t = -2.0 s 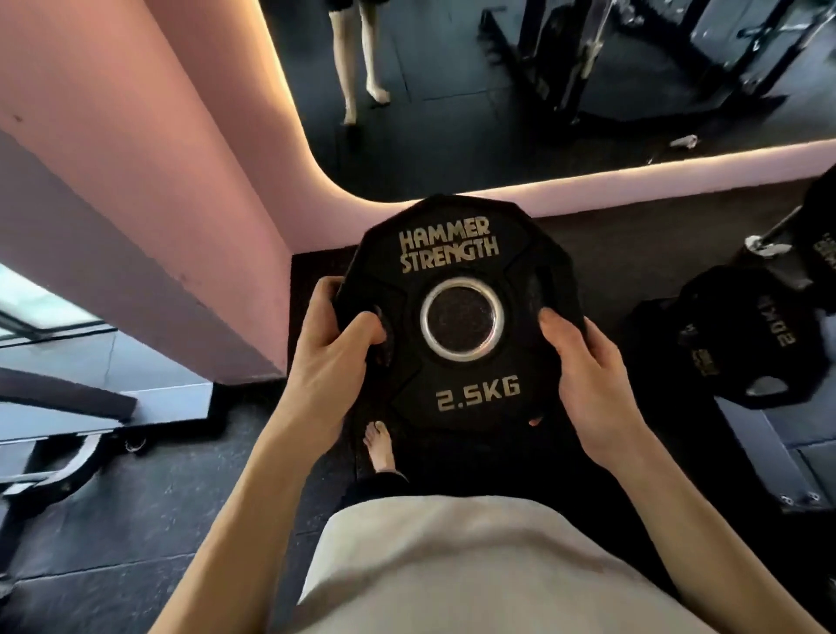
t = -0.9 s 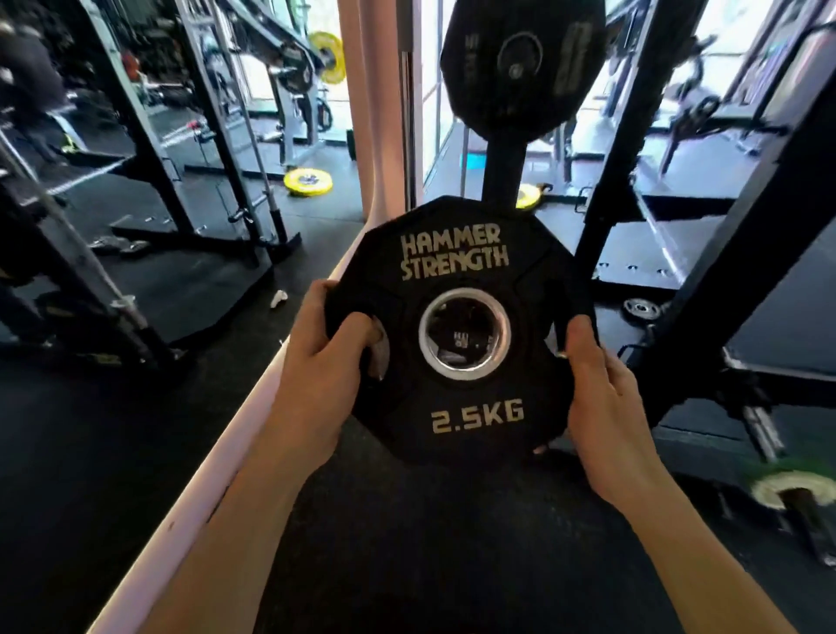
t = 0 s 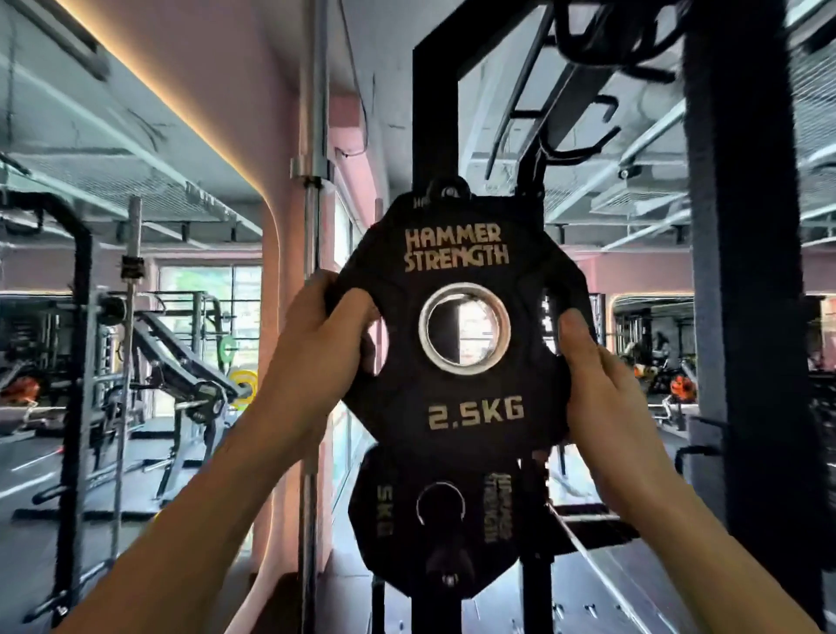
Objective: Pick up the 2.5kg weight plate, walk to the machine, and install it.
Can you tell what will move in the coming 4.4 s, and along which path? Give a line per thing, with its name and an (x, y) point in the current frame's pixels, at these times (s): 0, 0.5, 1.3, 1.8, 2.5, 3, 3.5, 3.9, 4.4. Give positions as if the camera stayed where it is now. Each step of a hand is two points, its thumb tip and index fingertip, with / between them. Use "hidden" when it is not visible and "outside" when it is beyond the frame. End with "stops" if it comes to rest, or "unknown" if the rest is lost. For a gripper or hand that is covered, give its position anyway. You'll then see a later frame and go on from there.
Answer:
black 2.5kg weight plate: (464, 328) (452, 188) (441, 237) (439, 241) (446, 248) hidden hidden hidden hidden
left hand: (365, 301)/(362, 307) (376, 170)/(376, 172) (390, 217)/(397, 215) (392, 223)/(386, 218) (408, 348)/(404, 335) outside outside unknown
right hand: (567, 308)/(520, 354) (534, 171)/(506, 201) (494, 224)/(485, 230) (491, 233)/(483, 231) (533, 352)/(525, 358) outside unknown

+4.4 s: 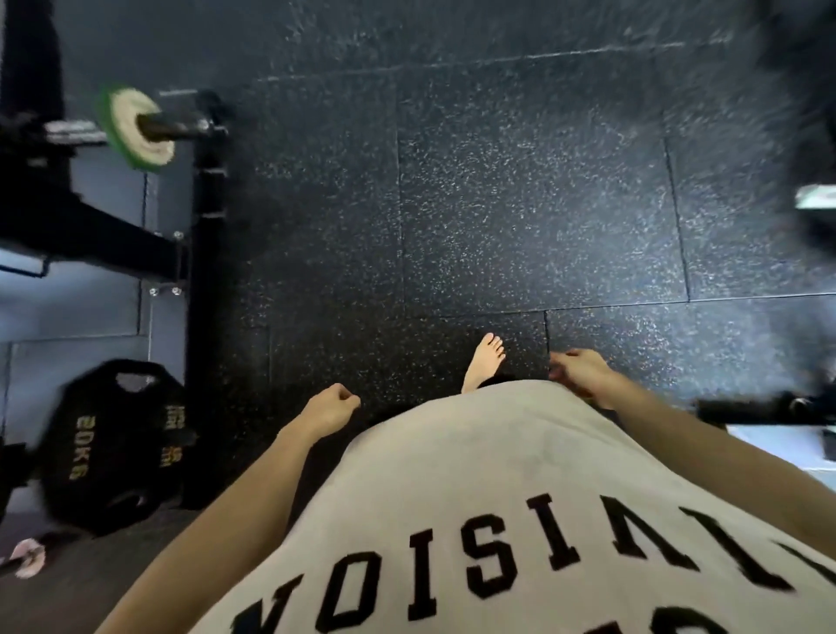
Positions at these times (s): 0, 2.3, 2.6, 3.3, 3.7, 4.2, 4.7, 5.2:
left hand: (359, 390)/(356, 392) outside outside outside outside outside outside outside
right hand: (552, 351)/(552, 362) outside outside outside outside outside outside outside

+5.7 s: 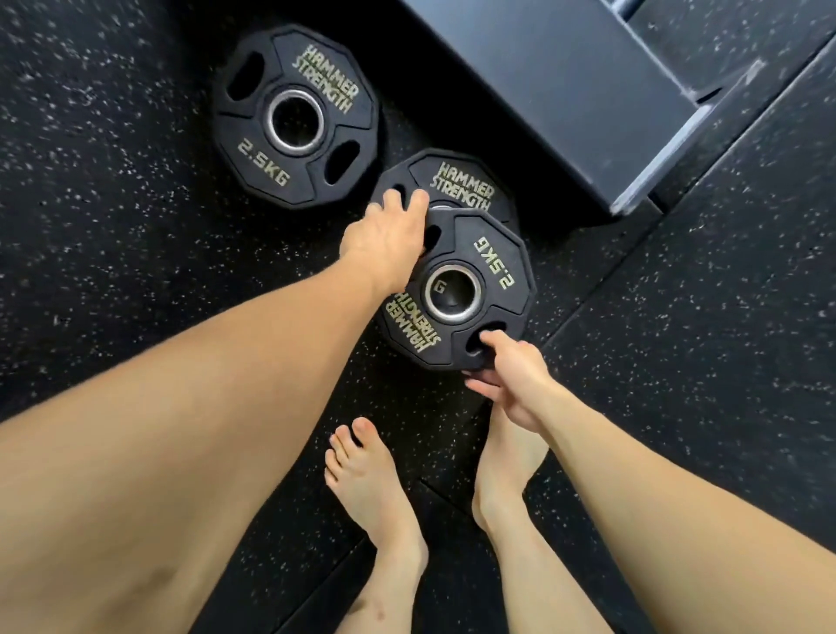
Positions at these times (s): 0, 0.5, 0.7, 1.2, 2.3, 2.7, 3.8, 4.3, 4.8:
black 2.5kg weight plate: (452, 292) (436, 338) (410, 406) hidden hidden hidden hidden hidden hidden
left hand: (402, 249)/(408, 201) (352, 320)/(329, 275) (250, 396)/(248, 362) unknown
right hand: (477, 332)/(483, 339) (511, 359)/(516, 346) (569, 415)/(559, 391) unknown

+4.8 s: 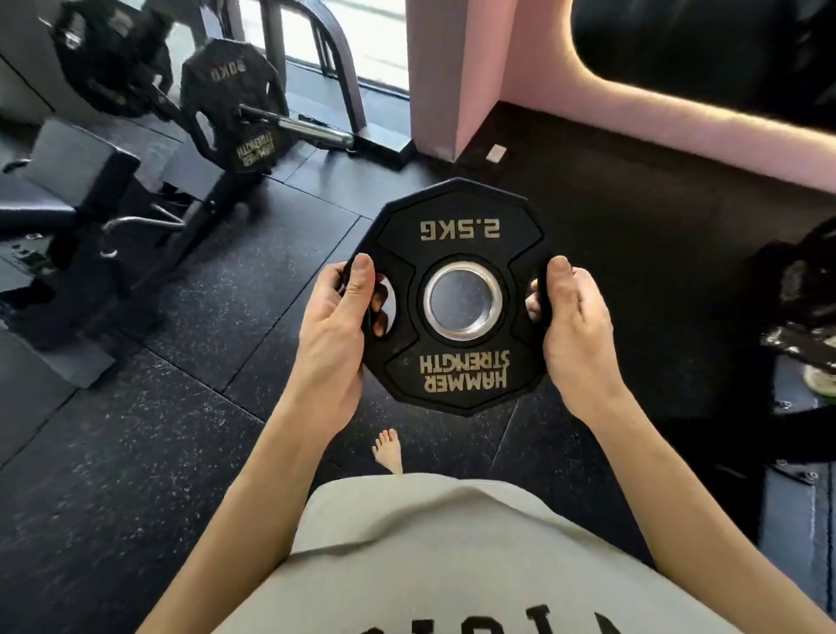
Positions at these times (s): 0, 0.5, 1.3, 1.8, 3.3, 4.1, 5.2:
black 2.5kg weight plate: (461, 301) (472, 86) outside outside outside hidden hidden
left hand: (366, 260)/(377, 287) (420, 31)/(424, 48) outside outside outside unknown
right hand: (556, 261)/(534, 296) (548, 59)/(528, 87) outside outside outside unknown

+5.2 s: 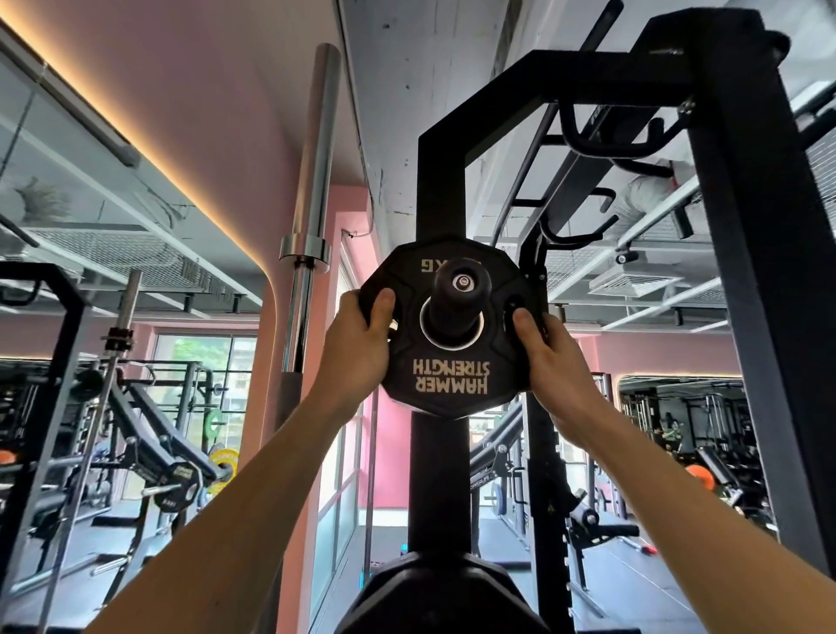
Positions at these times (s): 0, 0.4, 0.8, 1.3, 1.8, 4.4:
left hand: (386, 290)/(381, 299) (369, 379)/(367, 366) outside unknown
right hand: (520, 310)/(511, 312) (562, 400)/(551, 402) outside unknown

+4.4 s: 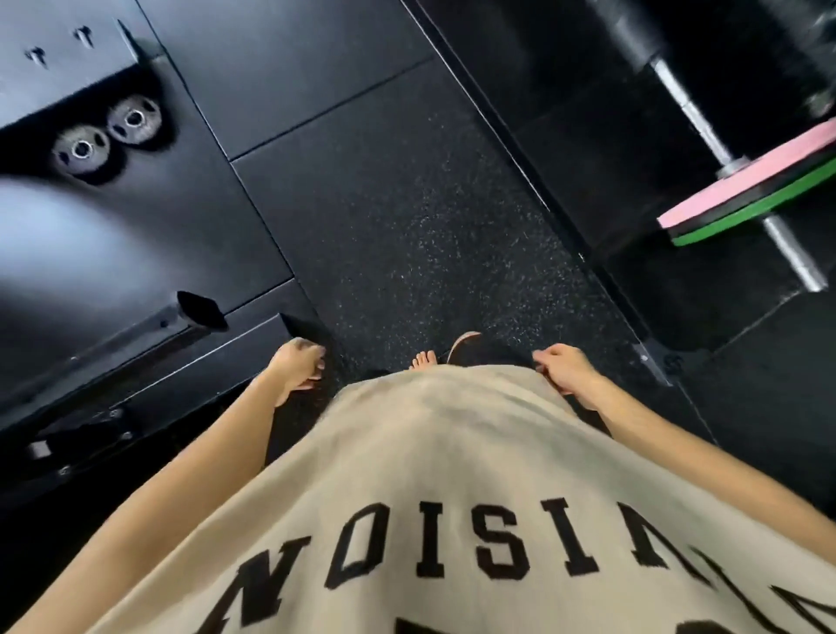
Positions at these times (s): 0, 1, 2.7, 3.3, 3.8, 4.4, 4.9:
black 2.5kg weight plate: (135, 119) (135, 119) (135, 119) (121, 112) outside outside outside
left hand: (323, 352)/(326, 359) (179, 142)/(185, 142) (109, 128)/(117, 141) (110, 132)/(106, 138) outside outside outside
right hand: (533, 362)/(531, 370) outside (147, 102)/(159, 103) (128, 92)/(138, 91) outside outside outside

